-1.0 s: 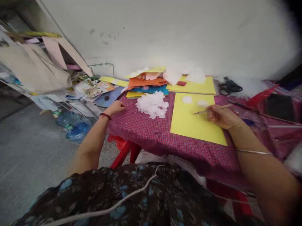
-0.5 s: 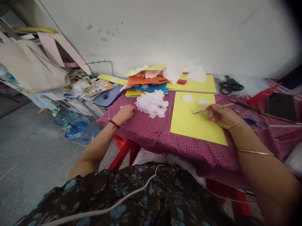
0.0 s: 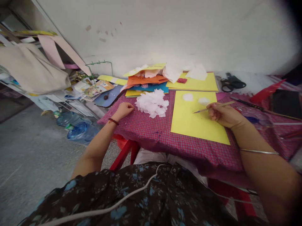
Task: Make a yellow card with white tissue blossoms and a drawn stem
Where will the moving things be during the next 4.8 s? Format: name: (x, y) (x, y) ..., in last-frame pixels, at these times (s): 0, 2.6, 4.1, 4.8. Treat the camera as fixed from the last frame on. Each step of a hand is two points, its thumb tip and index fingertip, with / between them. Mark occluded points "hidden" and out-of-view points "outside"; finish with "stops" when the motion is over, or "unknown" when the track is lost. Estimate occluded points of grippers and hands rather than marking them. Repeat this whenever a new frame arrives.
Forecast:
thin wooden-handled brush: (214, 107) hidden (220, 107) (219, 107)
left hand: (132, 108)/(133, 110) (126, 124)/(127, 127) (118, 106)/(120, 108) (107, 119)/(108, 120)

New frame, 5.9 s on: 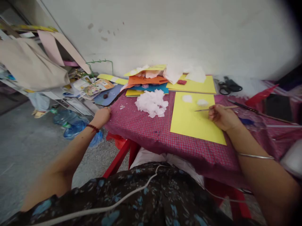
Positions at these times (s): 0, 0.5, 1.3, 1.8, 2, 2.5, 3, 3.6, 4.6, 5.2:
thin wooden-handled brush: (216, 109) (218, 106) (220, 109) (221, 106) (218, 106) (216, 106) (234, 107) (217, 103) (223, 105) (221, 107)
left hand: (110, 114)/(111, 116) (147, 117)/(143, 119) (195, 128)/(193, 130) (193, 129)/(191, 130) (194, 129)/(191, 131) (193, 130)/(194, 131) (192, 141)/(201, 135) (188, 148)/(201, 152) (192, 147)/(202, 154) (188, 151)/(204, 151)
right hand: (212, 106)/(211, 108) (218, 103)/(217, 106) (220, 103)/(218, 105) (220, 102)/(219, 105) (218, 102)/(218, 105) (217, 102)/(212, 107) (235, 105)/(231, 106) (220, 93)/(216, 104) (226, 98)/(222, 105) (223, 97)/(218, 108)

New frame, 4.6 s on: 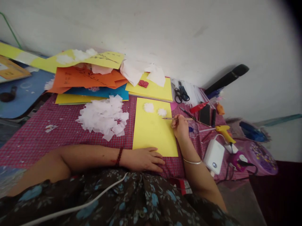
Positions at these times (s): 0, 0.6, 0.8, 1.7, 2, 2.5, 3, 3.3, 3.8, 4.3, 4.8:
left hand: (153, 171)/(162, 176) (150, 177)/(163, 174) stops

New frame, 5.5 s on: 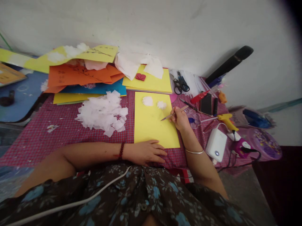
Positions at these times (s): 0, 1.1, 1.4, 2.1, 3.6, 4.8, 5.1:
thin wooden-handled brush: (175, 114) (174, 113) (174, 113) (167, 112) (170, 111) (183, 107) (205, 114)
right hand: (175, 106)/(173, 113) (175, 106)/(172, 113) (174, 107)/(171, 113) (167, 110)/(164, 112) (169, 108)/(167, 111) (184, 105)/(182, 107) (202, 111)/(198, 113)

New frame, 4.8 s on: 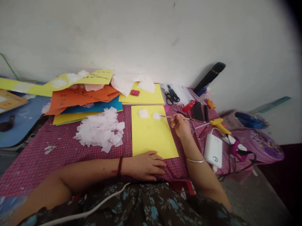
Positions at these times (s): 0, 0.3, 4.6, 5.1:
thin wooden-handled brush: (176, 117) (194, 122) (209, 185) (207, 186)
right hand: (176, 115)/(175, 117) (192, 119)/(189, 121) (213, 198)/(207, 181) (211, 197)/(204, 179)

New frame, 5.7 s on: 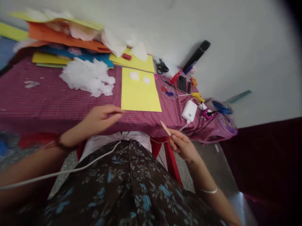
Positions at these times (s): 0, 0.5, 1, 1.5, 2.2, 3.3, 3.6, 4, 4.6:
thin wooden-handled brush: (168, 132) (145, 102) (141, 74) (148, 77) (156, 75) (155, 76) (156, 76) (158, 76) (158, 75)
small white tissue piece: hidden hidden hidden hidden hidden hidden (107, 71) (120, 76) (135, 82)
left hand: (118, 115)/(121, 113) (135, 97)/(129, 104) (125, 76)/(123, 83) (123, 77)/(125, 83) (121, 81)/(120, 82) (109, 81)/(115, 75) (109, 74)/(110, 67) (121, 78)/(120, 71) (131, 85)/(135, 80)
right hand: (171, 135)/(163, 130) (149, 104)/(143, 104) (140, 73)/(137, 75) (148, 74)/(146, 78) (152, 73)/(150, 77) (151, 74)/(149, 78) (152, 73)/(149, 78) (155, 70)/(152, 77) (154, 71)/(151, 77)

